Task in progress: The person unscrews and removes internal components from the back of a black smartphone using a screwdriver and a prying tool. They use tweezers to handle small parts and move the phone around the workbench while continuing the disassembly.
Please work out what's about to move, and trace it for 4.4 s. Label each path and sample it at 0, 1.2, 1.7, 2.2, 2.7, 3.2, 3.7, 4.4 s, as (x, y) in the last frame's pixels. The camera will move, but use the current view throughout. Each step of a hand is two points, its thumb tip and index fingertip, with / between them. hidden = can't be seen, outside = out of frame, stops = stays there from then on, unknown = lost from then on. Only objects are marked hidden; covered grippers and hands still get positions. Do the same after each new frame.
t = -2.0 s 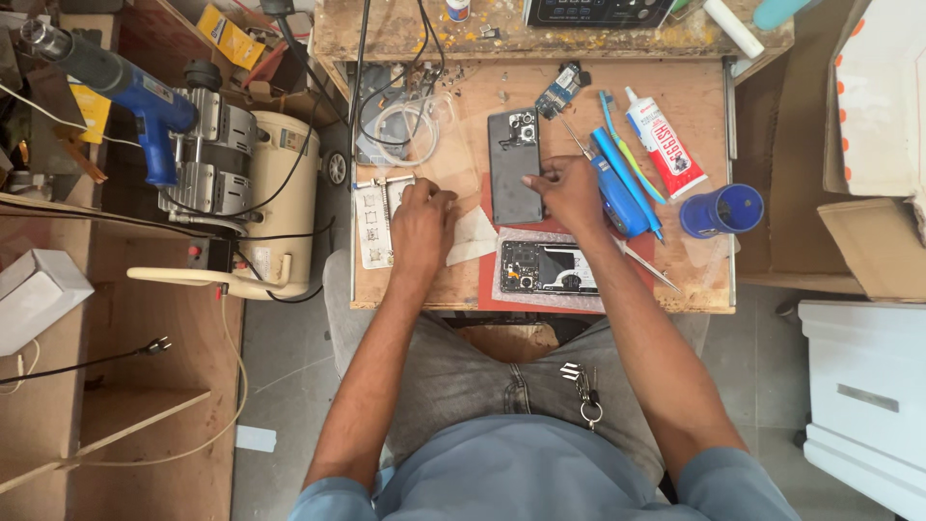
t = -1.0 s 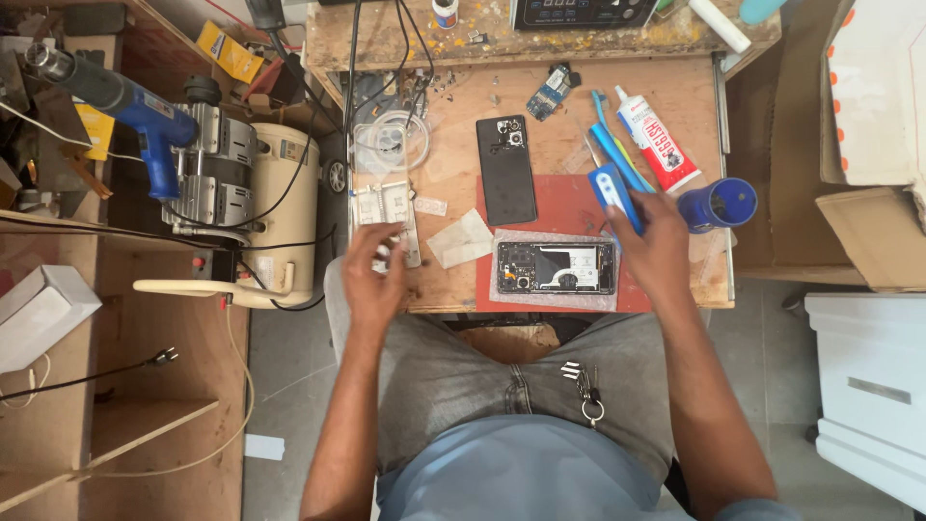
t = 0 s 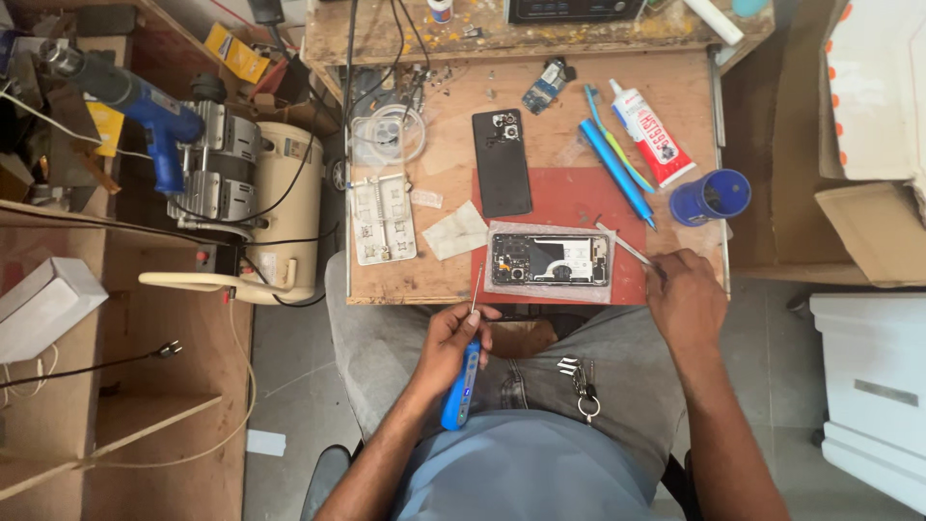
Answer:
opened black smartphone: (550, 259) (546, 263) (656, 193) (551, 257) stops
bubble wrap sheet: (548, 268) (541, 271) (628, 206) (551, 277) stops
blue electric screwdriver: (462, 384) (401, 259) (382, 268) (407, 293) (425, 268) (409, 275) (411, 277) (378, 288)
metal tweezers: (628, 249) (693, 246) stops
blue metallic pen-shaped tool: (616, 172) (616, 172) (616, 172) (616, 172) (614, 150) (678, 112) (606, 178) (606, 178)
blue and green toothbrush: (616, 143) (616, 143) (616, 143) (616, 143) (623, 133) (671, 94) (620, 158) (620, 158)
white tissue piece: (454, 232) (427, 224) (412, 227) (445, 228) (451, 241) stops
left hand: (478, 313)/(496, 318) (413, 248)/(405, 252) (401, 248)/(393, 251) (443, 253)/(435, 251) (443, 260)/(438, 243) (431, 262)/(423, 247) (430, 262)/(426, 245) (395, 274)/(393, 255)
right hand: (646, 269)/(652, 256) (546, 291)/(553, 220) (641, 219)/(661, 178) (550, 282)/(548, 230) (615, 201)/(629, 156) (672, 167)/(687, 119) (521, 189)/(545, 148) (513, 168)/(534, 161)

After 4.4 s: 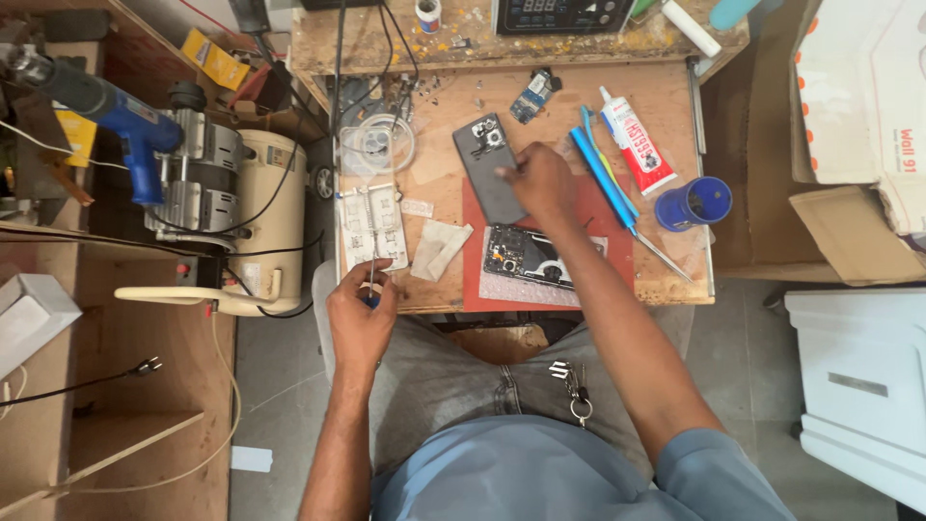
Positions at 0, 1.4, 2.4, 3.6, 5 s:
black phone back cover: (491, 169) (510, 173) stops
blue electric screwdriver: (370, 295) (330, 314) (314, 302) (471, 395) (515, 376)
metal tweezers: (660, 255) (660, 255) (693, 244) (577, 382) (592, 355)
left hand: (387, 281)/(385, 262) (386, 241)/(367, 247) (378, 240)/(366, 241) (504, 326)/(509, 355) (525, 374)/(515, 398)
right hand: (501, 172)/(522, 165) (613, 224)/(615, 209) (704, 268)/(699, 257) (549, 360)/(540, 350) (568, 357)/(568, 363)

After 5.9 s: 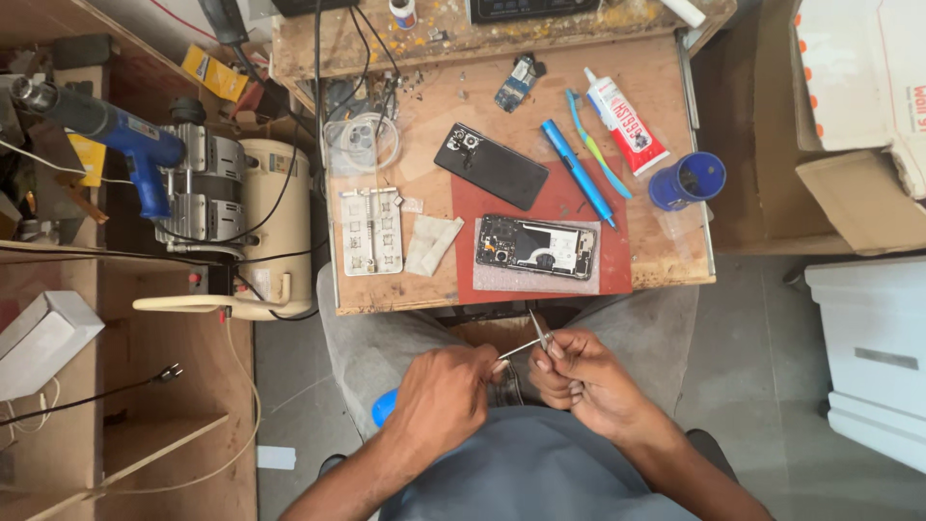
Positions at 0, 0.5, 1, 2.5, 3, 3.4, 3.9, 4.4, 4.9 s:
blue electric screwdriver: (398, 402) (323, 397) (376, 399) (408, 349) (382, 384) (360, 415) (384, 406) (465, 379) (519, 381)
metal tweezers: (548, 344) (541, 346) (534, 347) (524, 367) (615, 376) (683, 383) (688, 269) (660, 226) (680, 239)
left hand: (479, 378)/(487, 376) (407, 375)/(404, 361) (452, 359)/(458, 367) (480, 367)/(466, 363) (457, 382)/(460, 376) (456, 380)/(443, 392) (473, 363)/(452, 380) (472, 376)/(452, 399) (502, 349)/(522, 364)
right hand: (554, 350)/(554, 372) (617, 379)/(606, 389) (544, 344)/(508, 340) (524, 389)/(530, 400) (591, 406)/(596, 408) (684, 348)/(684, 342) (669, 262)/(676, 257) (660, 245)/(660, 215) (508, 400)/(505, 342)

